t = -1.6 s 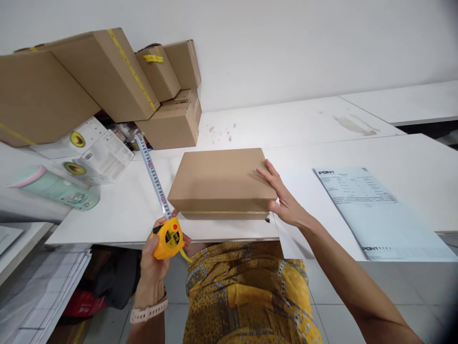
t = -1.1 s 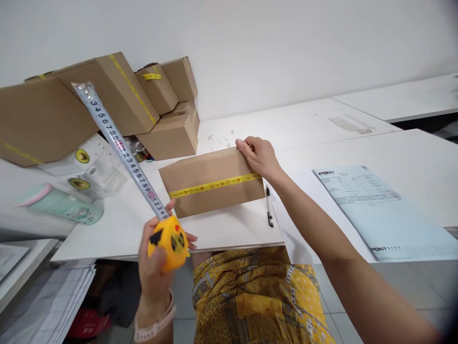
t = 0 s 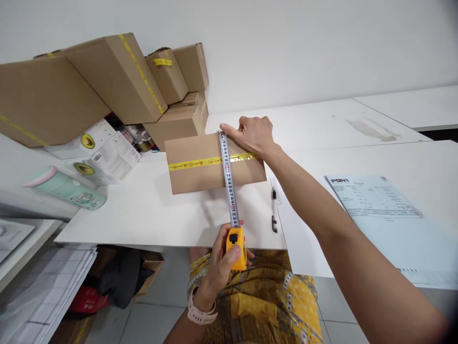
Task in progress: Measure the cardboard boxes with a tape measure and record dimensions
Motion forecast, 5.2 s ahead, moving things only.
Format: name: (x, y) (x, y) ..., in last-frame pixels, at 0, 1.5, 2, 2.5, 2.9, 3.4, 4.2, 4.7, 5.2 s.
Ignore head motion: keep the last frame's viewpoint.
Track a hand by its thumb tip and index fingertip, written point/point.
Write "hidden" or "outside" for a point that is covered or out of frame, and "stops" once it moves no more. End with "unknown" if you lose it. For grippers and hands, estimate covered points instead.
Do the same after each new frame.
cardboard box with yellow tape: (215, 161) (213, 183) stops
yellow tape measure: (236, 248) (227, 302) (244, 300) (212, 220) (211, 170) (206, 172) stops
black and clear pen: (274, 209) (274, 209) (274, 209) (274, 209) (276, 210) (285, 203) (302, 190) (303, 195) (300, 196)
left hand: (239, 244)/(241, 226) (222, 325)/(234, 272) (249, 327)/(242, 259) (231, 233)/(216, 204) (220, 177)/(214, 158) (290, 254)/(300, 237) (275, 249)/(287, 223) stops
right hand: (221, 124)/(239, 135) (256, 177)/(251, 182) (328, 249)/(304, 255) (279, 204)/(282, 206) (276, 206)/(269, 201) unknown

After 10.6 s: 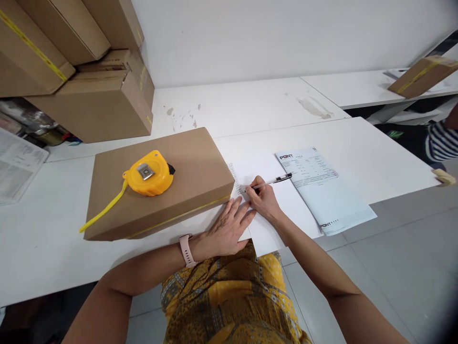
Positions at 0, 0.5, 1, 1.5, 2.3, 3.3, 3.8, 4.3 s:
yellow tape measure: (150, 174) (150, 174) (150, 174) (150, 174) (199, 247) (32, 206) (46, 204) (47, 203)
black and clear pen: (268, 183) (268, 183) (272, 182) (251, 190) (257, 211) stops
left hand: (249, 240)/(255, 212) (249, 240)/(255, 212) (249, 240)/(255, 212) (247, 240)/(253, 217) (209, 267)/(201, 217) (12, 197)/(57, 187) (24, 196)/(71, 182) (21, 200)/(75, 184)
right hand: (247, 188)/(252, 192) (247, 187)/(253, 192) (249, 184)/(254, 189) (263, 185)/(249, 174) (251, 243)/(229, 229) (210, 141)/(216, 156) (200, 148)/(204, 162) (199, 150)/(211, 164)

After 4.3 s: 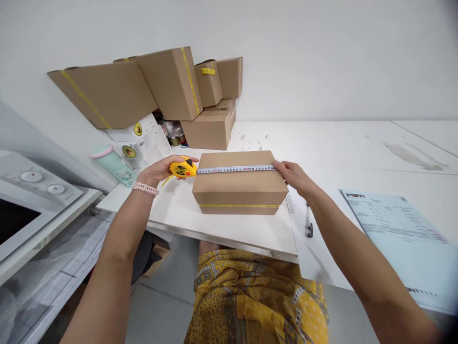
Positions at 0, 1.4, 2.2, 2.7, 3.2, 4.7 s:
cardboard box with yellow tape: (239, 183) (239, 183) (239, 183) (239, 183) (243, 184) (243, 171)
yellow tape measure: (183, 168) (258, 235) (250, 232) (222, 238) (182, 227) (252, 256)
left hand: (187, 161)/(198, 162) (258, 216)/(262, 215) (249, 212)/(260, 218) (219, 226)/(225, 213) (182, 220)/(192, 206) (258, 256)/(258, 233)
right hand: (272, 161)/(277, 173) (241, 147)/(247, 153) (242, 148)/(247, 154) (260, 129)/(260, 140) (288, 174)/(281, 167) (269, 150)/(252, 141)

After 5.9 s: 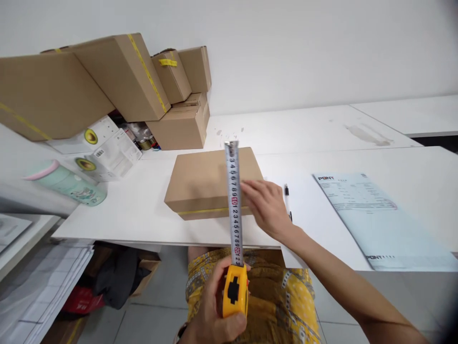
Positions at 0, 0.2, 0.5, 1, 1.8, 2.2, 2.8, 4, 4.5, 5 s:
yellow tape measure: (235, 291) (242, 300) (249, 299) (225, 242) (195, 170) stops
black and clear pen: (288, 202) (288, 202) (288, 202) (288, 202) (319, 195) (307, 191) (305, 189) (299, 190) stops
left hand: (239, 318)/(237, 261) (247, 334)/(245, 272) (255, 330)/(244, 254) unknown
right hand: (252, 199)/(242, 184) (306, 184)/(285, 167) (313, 225)/(301, 234) (295, 201)/(300, 210) (297, 186)/(299, 191) (275, 191)/(277, 196) (277, 194)/(280, 196) (274, 198)/(280, 204) stops

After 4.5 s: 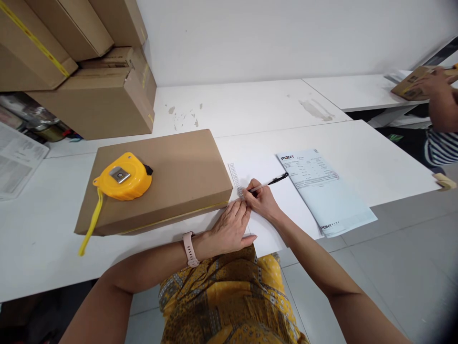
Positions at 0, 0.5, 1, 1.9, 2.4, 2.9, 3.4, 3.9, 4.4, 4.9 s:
right hand: (242, 190)/(248, 194) (243, 189)/(249, 194) (243, 190)/(249, 194) (244, 189)/(250, 193) (245, 189)/(251, 193) (245, 190)/(251, 193) (246, 189)/(252, 193) (247, 189)/(252, 192) (247, 189)/(252, 192) (251, 182)/(253, 185)

